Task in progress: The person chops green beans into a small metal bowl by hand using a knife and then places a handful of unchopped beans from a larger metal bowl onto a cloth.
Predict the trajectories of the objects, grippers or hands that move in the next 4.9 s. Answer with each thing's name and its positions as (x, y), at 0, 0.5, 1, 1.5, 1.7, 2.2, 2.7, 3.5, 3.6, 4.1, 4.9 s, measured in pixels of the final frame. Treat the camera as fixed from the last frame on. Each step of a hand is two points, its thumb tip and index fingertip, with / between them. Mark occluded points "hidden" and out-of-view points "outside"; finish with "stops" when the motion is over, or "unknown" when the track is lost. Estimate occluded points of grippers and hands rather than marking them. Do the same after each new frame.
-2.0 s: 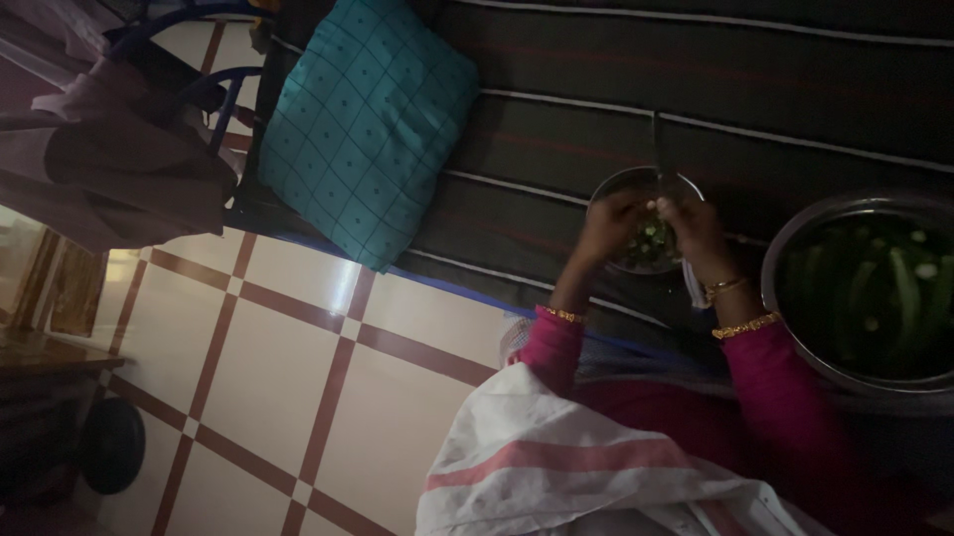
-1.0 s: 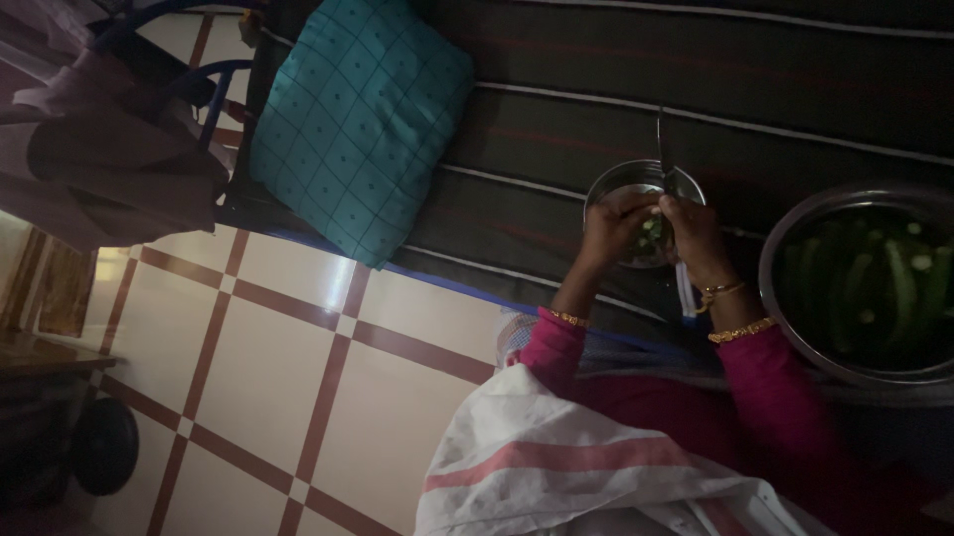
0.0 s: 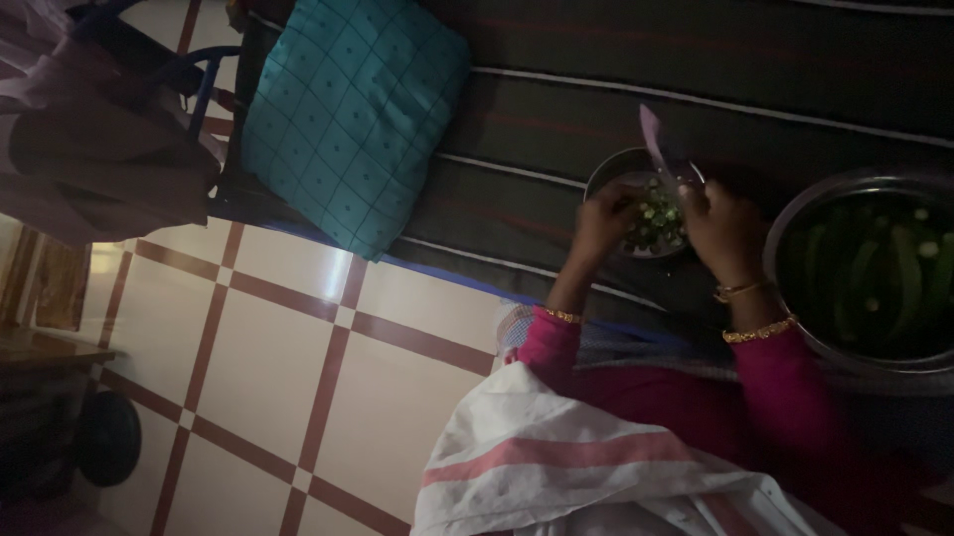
kitchen knife with blue and white handle: (678, 191) (680, 194) (673, 194) (674, 196) (674, 197) (666, 201) (687, 190) (703, 194) (704, 193) (701, 196) (680, 202)
green vegetable pod: (635, 204) (646, 207) (645, 207) (644, 208) (644, 208) (644, 208) (634, 206) (656, 215) (658, 214) (662, 212) (644, 205)
left hand: (636, 207)/(637, 191) (651, 210)/(652, 196) (649, 210)/(654, 195) (651, 207)/(654, 193) (650, 207)/(655, 196) (647, 207)/(652, 196) (643, 207)/(641, 183) (666, 217)/(668, 202) (666, 217)/(670, 203) (666, 212)/(674, 200) (642, 207)/(648, 194)
right hand: (681, 190)/(700, 203) (676, 195)/(669, 208) (659, 208)/(656, 209) (658, 207)/(655, 206) (656, 208)/(656, 210) (652, 206)/(653, 214) (701, 194)/(700, 221) (708, 196)/(692, 211) (709, 196)/(693, 211) (678, 213)/(681, 206) (659, 209)/(672, 209)

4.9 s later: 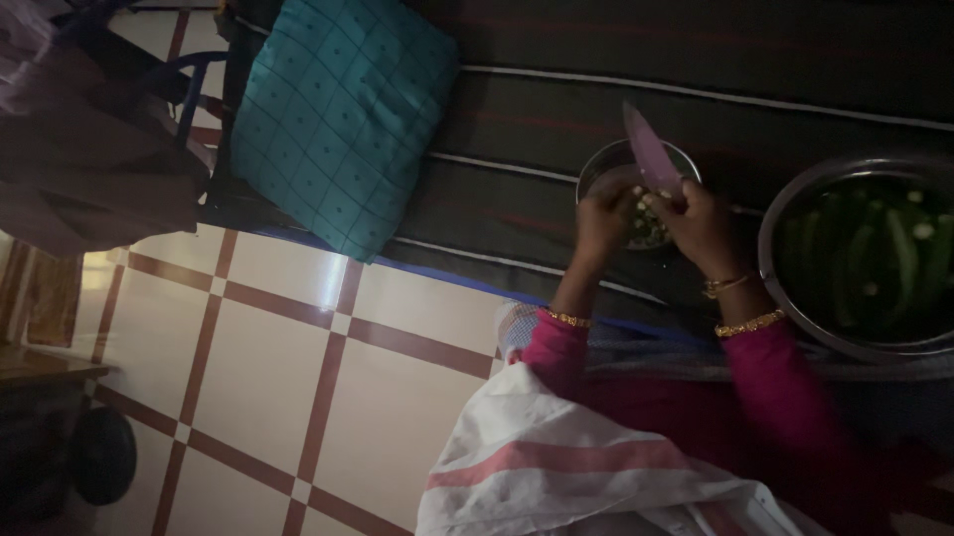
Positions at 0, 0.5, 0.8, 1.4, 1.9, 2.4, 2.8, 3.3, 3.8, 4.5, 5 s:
left hand: (632, 196)/(638, 182) (636, 204)/(638, 189) (644, 205)/(644, 190) (649, 202)/(654, 185) (637, 201)/(646, 187) (625, 196)/(626, 185) (634, 200)/(630, 183) (646, 202)/(647, 186) stops
right hand: (649, 197)/(662, 197) (669, 194)/(693, 197) (686, 185)/(673, 204) (653, 201)/(655, 198) (653, 200)/(649, 199) (672, 183)/(667, 196) (664, 196)/(695, 198) (678, 187)/(669, 187) (667, 201)/(666, 192) (664, 200)/(658, 201) (655, 199)/(650, 203)

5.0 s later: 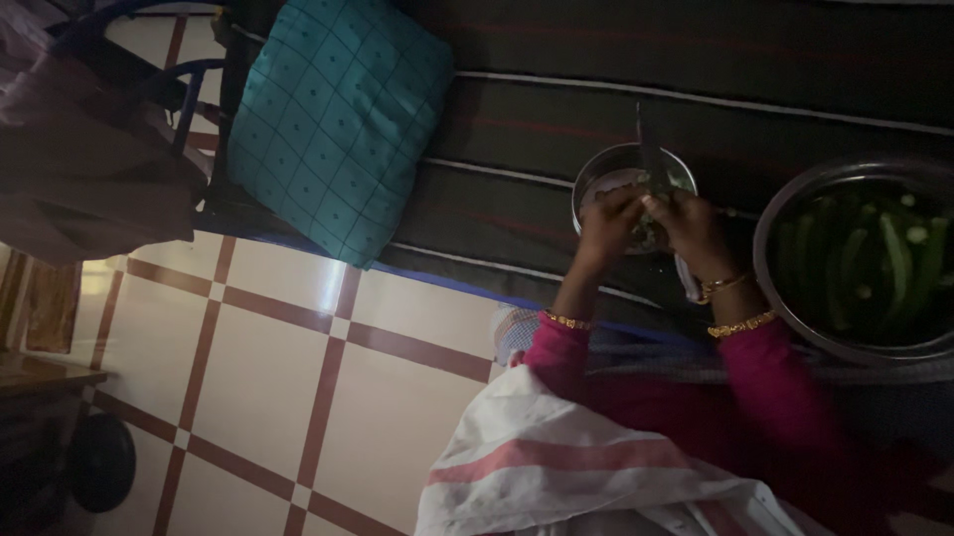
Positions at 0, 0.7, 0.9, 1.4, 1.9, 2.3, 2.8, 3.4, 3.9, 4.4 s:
kitchen knife with blue and white handle: (660, 192) (674, 175) (671, 178) (672, 184) (666, 184) (662, 188) (679, 175) (671, 182) stops
left hand: (643, 199)/(646, 189) (632, 200)/(630, 183) (639, 199)/(641, 186) (645, 201)/(647, 189) (649, 199)/(651, 186) (645, 199)/(649, 190) (631, 195)/(631, 176) (646, 204)/(644, 188) (649, 204)/(644, 192) (652, 202)/(652, 188)
right hand: (650, 199)/(646, 202) (669, 184)/(684, 190) (687, 176)/(667, 195) (653, 200)/(655, 198) (658, 196)/(650, 197) (653, 193)/(651, 204) (689, 180)/(688, 200) (676, 187)/(673, 200) (687, 182)/(667, 191) (662, 199)/(660, 193)

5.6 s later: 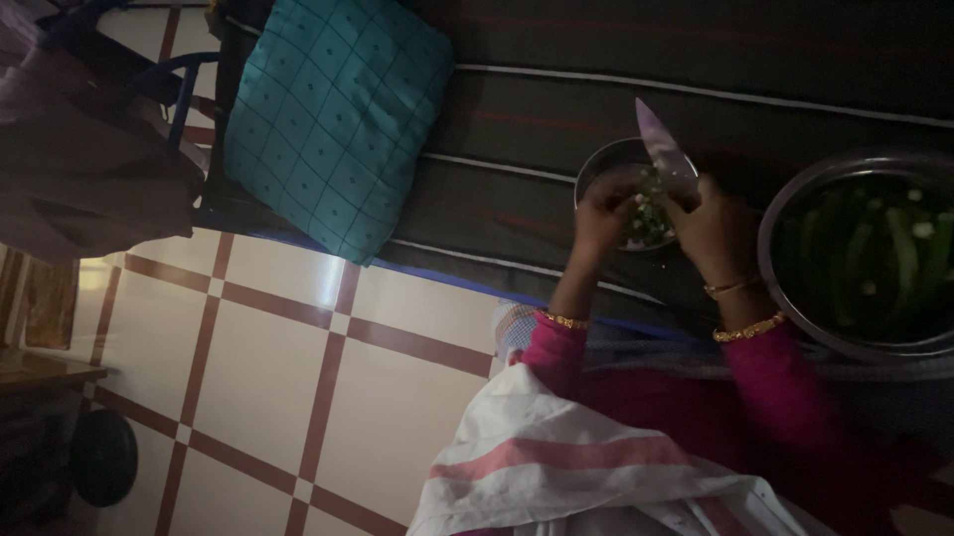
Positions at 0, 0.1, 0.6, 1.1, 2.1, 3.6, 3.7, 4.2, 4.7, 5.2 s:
left hand: (637, 197)/(634, 179) (638, 200)/(633, 183) (649, 197)/(650, 181) (653, 196)/(656, 181) (641, 191)/(642, 185) (647, 195)/(648, 184) (646, 194)/(648, 183) (645, 191)/(647, 184) (634, 192)/(626, 180) (650, 194)/(649, 181)
right hand: (662, 197)/(687, 199) (664, 195)/(688, 198) (678, 185)/(667, 181) (659, 200)/(667, 194) (653, 200)/(663, 205) (657, 198)/(657, 193) (656, 198)/(658, 195) (656, 196)/(650, 195) (670, 188)/(691, 192) (692, 177)/(666, 191)

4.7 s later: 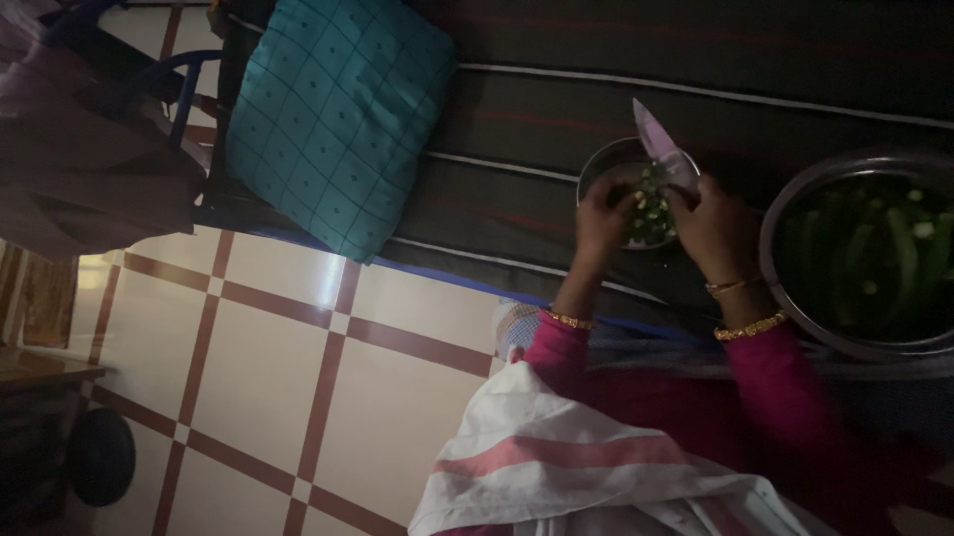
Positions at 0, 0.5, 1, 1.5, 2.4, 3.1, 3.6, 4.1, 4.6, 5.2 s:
kitchen knife with blue and white handle: (680, 179) (680, 179) (680, 184) (678, 186) (683, 176) (679, 175) (679, 181) (660, 185) (675, 179) (676, 180)
left hand: (636, 194)/(628, 182) (652, 197)/(651, 183) (654, 197)/(651, 184) (657, 194)/(660, 184) (626, 193)/(622, 180) (649, 195)/(650, 185) (655, 193)/(658, 180) (645, 191)/(649, 181) (629, 195)/(631, 185) (646, 193)/(646, 184)
right hand: (672, 191)/(693, 195) (694, 180)/(668, 193) (677, 191)/(663, 195) (666, 194)/(657, 195) (687, 182)/(691, 199) (688, 177)/(666, 189) (662, 194)/(658, 193) (652, 195)/(649, 203) (665, 193)/(687, 204) (652, 198)/(653, 187)

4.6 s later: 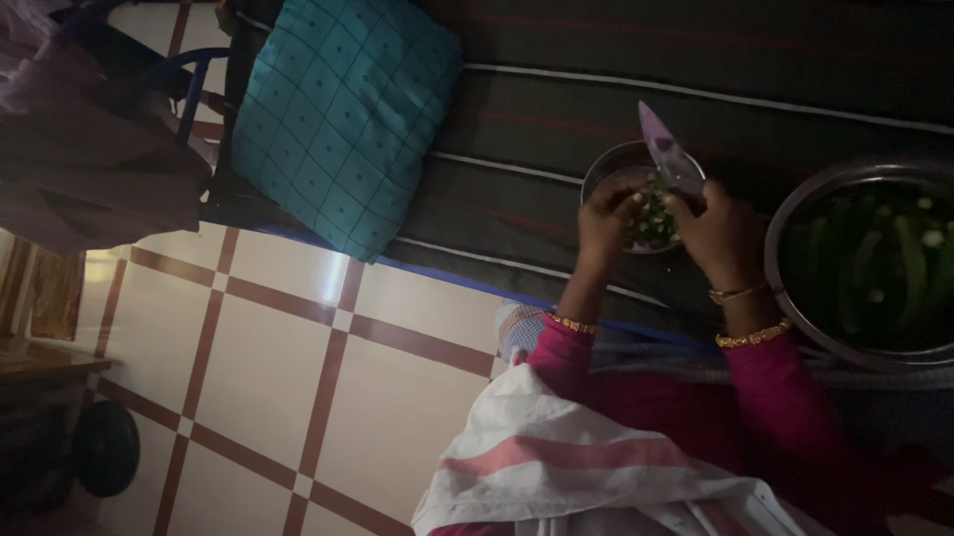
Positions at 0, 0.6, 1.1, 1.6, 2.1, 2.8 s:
right hand: (671, 197)/(694, 208) (658, 202)/(660, 191) (660, 201)/(655, 196) (668, 195)/(672, 208) (677, 188)/(674, 207) (661, 200)/(652, 200)

